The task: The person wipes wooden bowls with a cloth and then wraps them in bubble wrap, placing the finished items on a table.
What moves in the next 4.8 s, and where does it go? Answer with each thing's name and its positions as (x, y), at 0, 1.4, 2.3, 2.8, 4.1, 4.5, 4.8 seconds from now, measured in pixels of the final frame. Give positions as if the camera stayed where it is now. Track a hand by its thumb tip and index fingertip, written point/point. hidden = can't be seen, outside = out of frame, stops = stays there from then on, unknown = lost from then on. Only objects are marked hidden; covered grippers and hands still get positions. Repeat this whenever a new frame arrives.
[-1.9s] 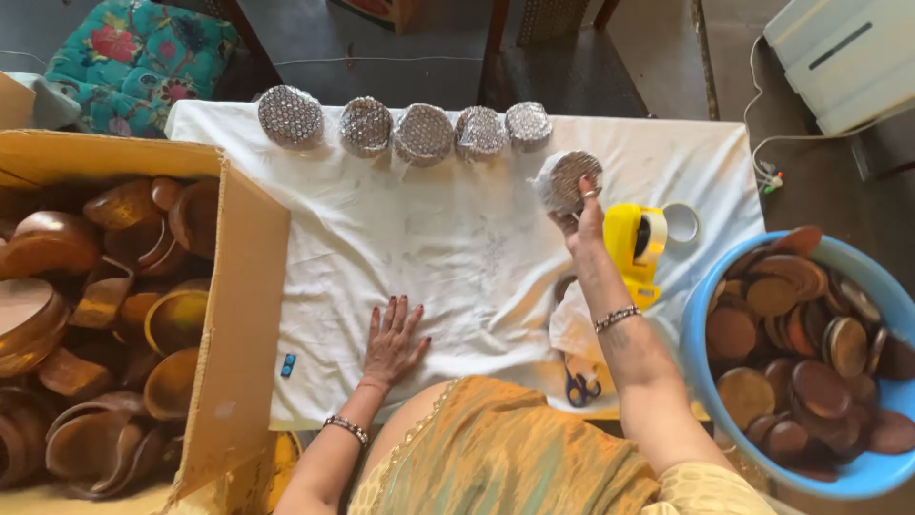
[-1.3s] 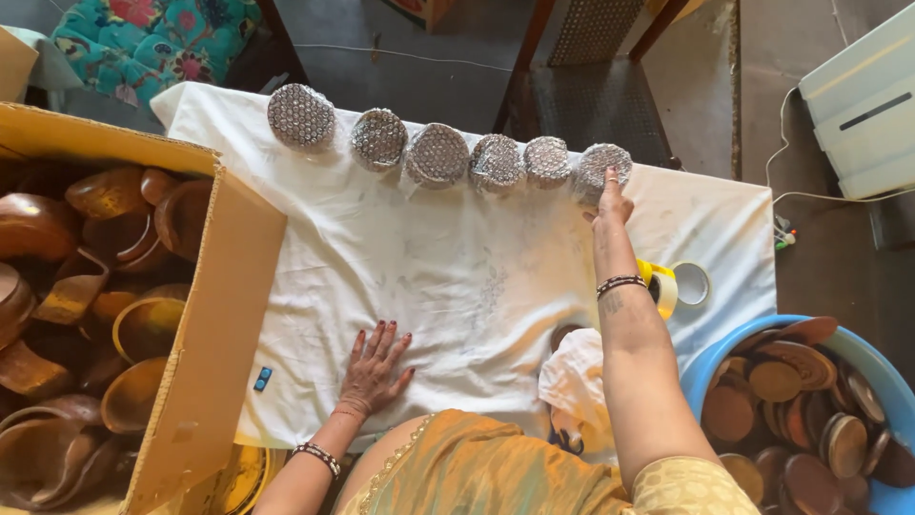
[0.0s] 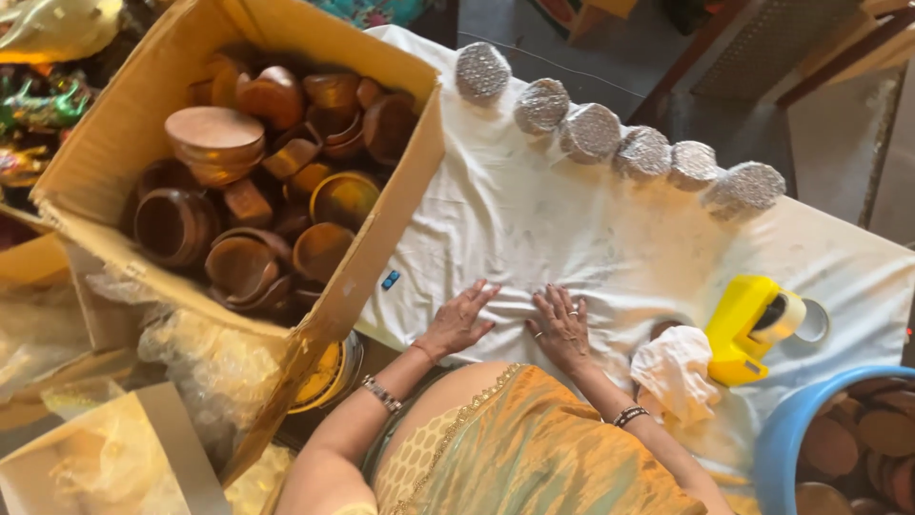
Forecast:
notched wooden bowl: (243, 269) (243, 269) (243, 269) (271, 273) (304, 241) (282, 215) (283, 189)
left hand: (492, 324)/(497, 286) (191, 406)/(167, 418) (230, 252)/(226, 221) (300, 280)/(288, 234) (317, 237)/(285, 198) (312, 231)/(258, 183) (326, 233)/(234, 160)

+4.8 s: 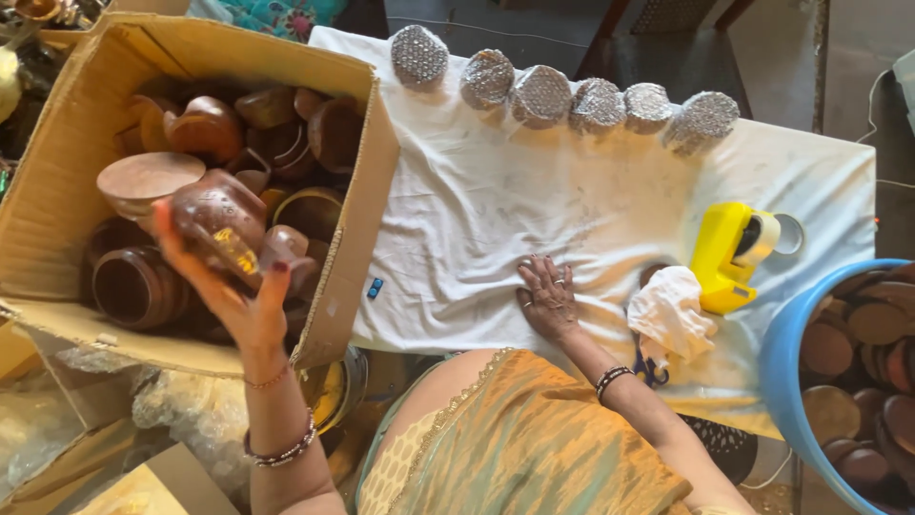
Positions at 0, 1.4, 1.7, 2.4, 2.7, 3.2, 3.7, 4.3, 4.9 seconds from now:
notched wooden bowl: (217, 226) (543, 250) (541, 250) (603, 273) (592, 243) (624, 230) (601, 247) (583, 242) (586, 240)
white wiping cloth: (669, 313) (685, 276) (689, 267) (645, 224) (655, 238) (699, 195) (666, 189) (655, 210) (635, 209)
left hand: (281, 259)/(165, 205) (543, 282)/(546, 268) (545, 282)/(542, 278) (613, 280)/(623, 270) (573, 250)/(582, 239) (625, 255)/(632, 242) (615, 276)/(619, 239) (604, 271)/(591, 238) (624, 270)/(613, 249)
right hand: (519, 292)/(521, 267) (666, 301)/(659, 278) (667, 276)/(671, 258) (624, 229)/(612, 226) (624, 233)/(637, 206) (649, 192)/(638, 184) (638, 193)/(625, 183) (631, 213)/(635, 185) (652, 208)/(639, 197)

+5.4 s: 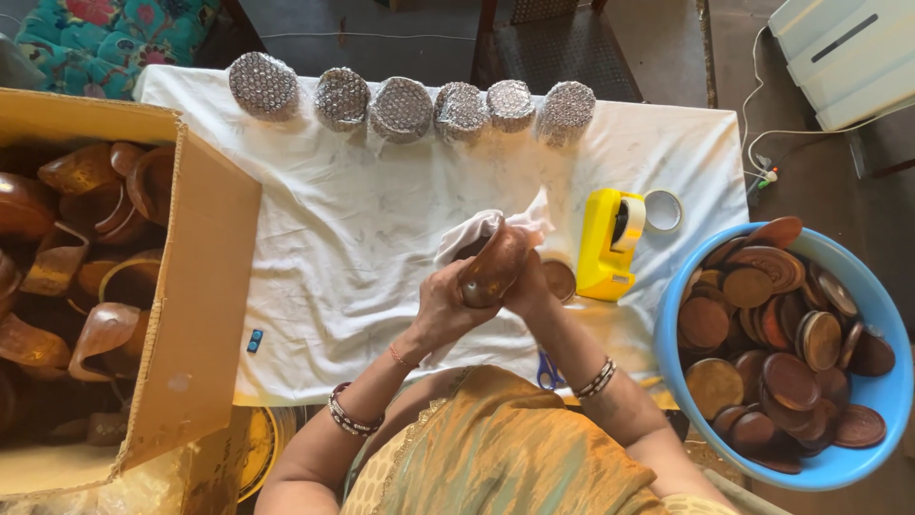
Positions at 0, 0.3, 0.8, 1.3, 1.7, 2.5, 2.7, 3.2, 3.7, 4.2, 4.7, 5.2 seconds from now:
notched wooden bowl: (490, 265) (484, 262) (471, 262) (484, 254) (447, 254) (458, 259) (480, 261) (440, 234) (489, 255) (455, 265) (438, 263) (367, 253)
white wiping cloth: (500, 226) (511, 224) (493, 222) (515, 225) (470, 245) (485, 223) (486, 224) (466, 228) (505, 215) (474, 243) (470, 267) (457, 296)
left hand: (499, 305)/(490, 259) (492, 303)/(483, 261) (478, 304)/(467, 281) (498, 302)/(484, 256) (482, 298)/(477, 272) (484, 303)/(479, 263) (491, 313)/(494, 264) (471, 273)/(458, 259) (484, 308)/(487, 263) (487, 298)/(479, 273) (449, 308)/(446, 274) (390, 291)/(380, 263)
right hand: (526, 234)/(490, 234) (524, 229)/(501, 225) (505, 235)/(489, 219) (516, 236)/(494, 229) (466, 269)/(458, 237) (500, 223)/(482, 208) (518, 215)/(470, 222) (476, 235)/(477, 210) (521, 211)/(483, 218) (476, 247)/(477, 213) (478, 270)/(466, 257) (470, 320)/(459, 294)

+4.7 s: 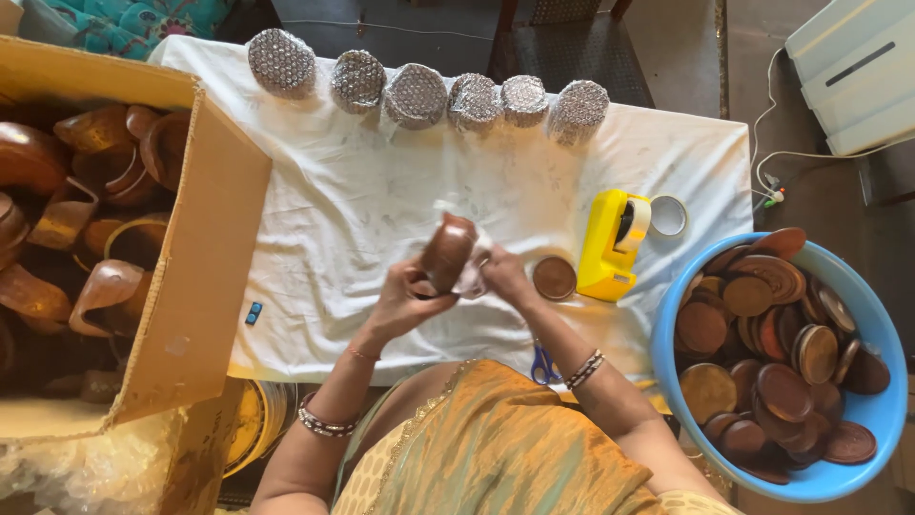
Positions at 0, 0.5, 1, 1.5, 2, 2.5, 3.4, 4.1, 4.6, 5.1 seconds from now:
notched wooden bowl: (446, 253) (376, 239) (391, 237) (385, 218) (414, 230) (410, 237) (405, 244) stops
white wiping cloth: (475, 262) (460, 290) (478, 275) (447, 229) (438, 244) (431, 251) (426, 254) stops
left hand: (454, 299)/(453, 266) (397, 278)/(388, 250) (402, 276)/(401, 244) (386, 267)/(393, 229) (414, 284)/(421, 244) (407, 253)/(394, 219) (384, 201)/(384, 199) (393, 216)/(397, 220) (160, 35)/(202, 13) (326, 117)/(328, 117)
right hand: (483, 265)/(471, 252) (471, 314)/(462, 288) (484, 286)/(487, 266) (446, 240)/(450, 226) (389, 254)/(432, 217) (421, 263)/(442, 236) (420, 267)/(434, 236) stops

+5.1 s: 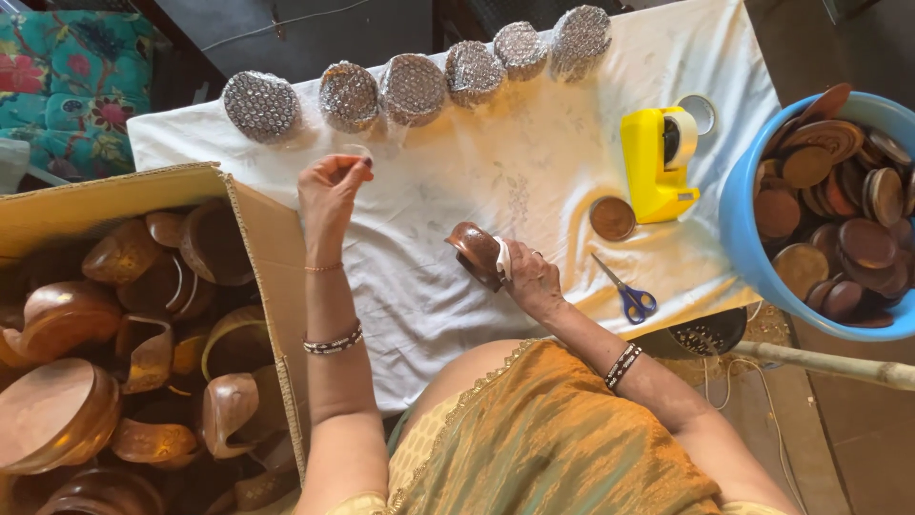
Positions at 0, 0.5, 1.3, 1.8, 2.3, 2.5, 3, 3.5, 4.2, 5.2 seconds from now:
notched wooden bowl: (476, 255) (477, 258) (472, 250) (486, 239) (495, 255) (512, 249) (510, 244) (486, 251) (474, 266) (476, 247)
white wiping cloth: (503, 257) (501, 261) (499, 257) (516, 188) (511, 195) (507, 213) (542, 196) (517, 196) (488, 269) (501, 255)
left hand: (365, 161)/(364, 161) (129, 68)/(94, 86) (450, 222)/(487, 228) (452, 222)/(484, 213) (476, 235)/(496, 225) (490, 251)/(511, 239) (508, 295)/(511, 266) (507, 283)/(501, 260) (580, 381)/(623, 336) (497, 283)/(501, 265)
right hand: (502, 272)/(504, 238) (504, 275)/(504, 244) (496, 270)/(491, 247) (506, 212)/(505, 179) (495, 217)/(486, 210) (546, 198)/(515, 201) (536, 194)/(528, 200) (492, 225)/(492, 206) (462, 247)/(464, 254) (471, 266)/(485, 249)

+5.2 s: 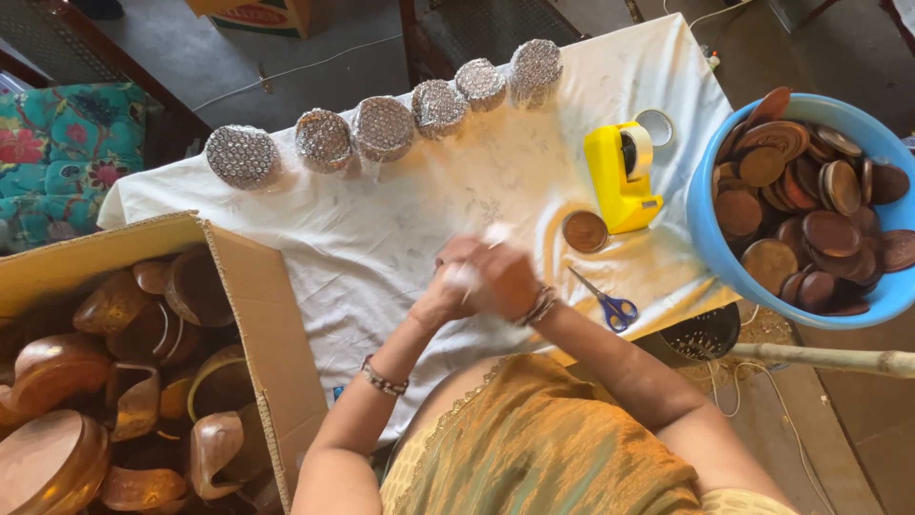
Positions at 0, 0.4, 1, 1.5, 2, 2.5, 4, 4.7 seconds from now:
notched wooden bowl: (460, 260) (501, 262) (446, 253) (463, 239) (453, 229) (452, 240) (453, 240) (461, 245)
white wiping cloth: (476, 262) (472, 281) (472, 213) (478, 186) (477, 223) (492, 259) (435, 286) (450, 297)
left hand: (485, 292)/(486, 275) (482, 283)/(479, 266) (458, 247)/(450, 236) (423, 220)/(453, 222) (416, 215)/(447, 211) (405, 223)/(423, 216) (405, 232)/(456, 220) (441, 246)/(460, 219)
right hand: (449, 276)/(460, 258) (416, 384)/(374, 335) (452, 218)/(462, 197) (479, 194)/(474, 182) (464, 237)/(474, 189) (499, 198)/(479, 207) (460, 281)/(439, 266) (446, 314)/(456, 277)

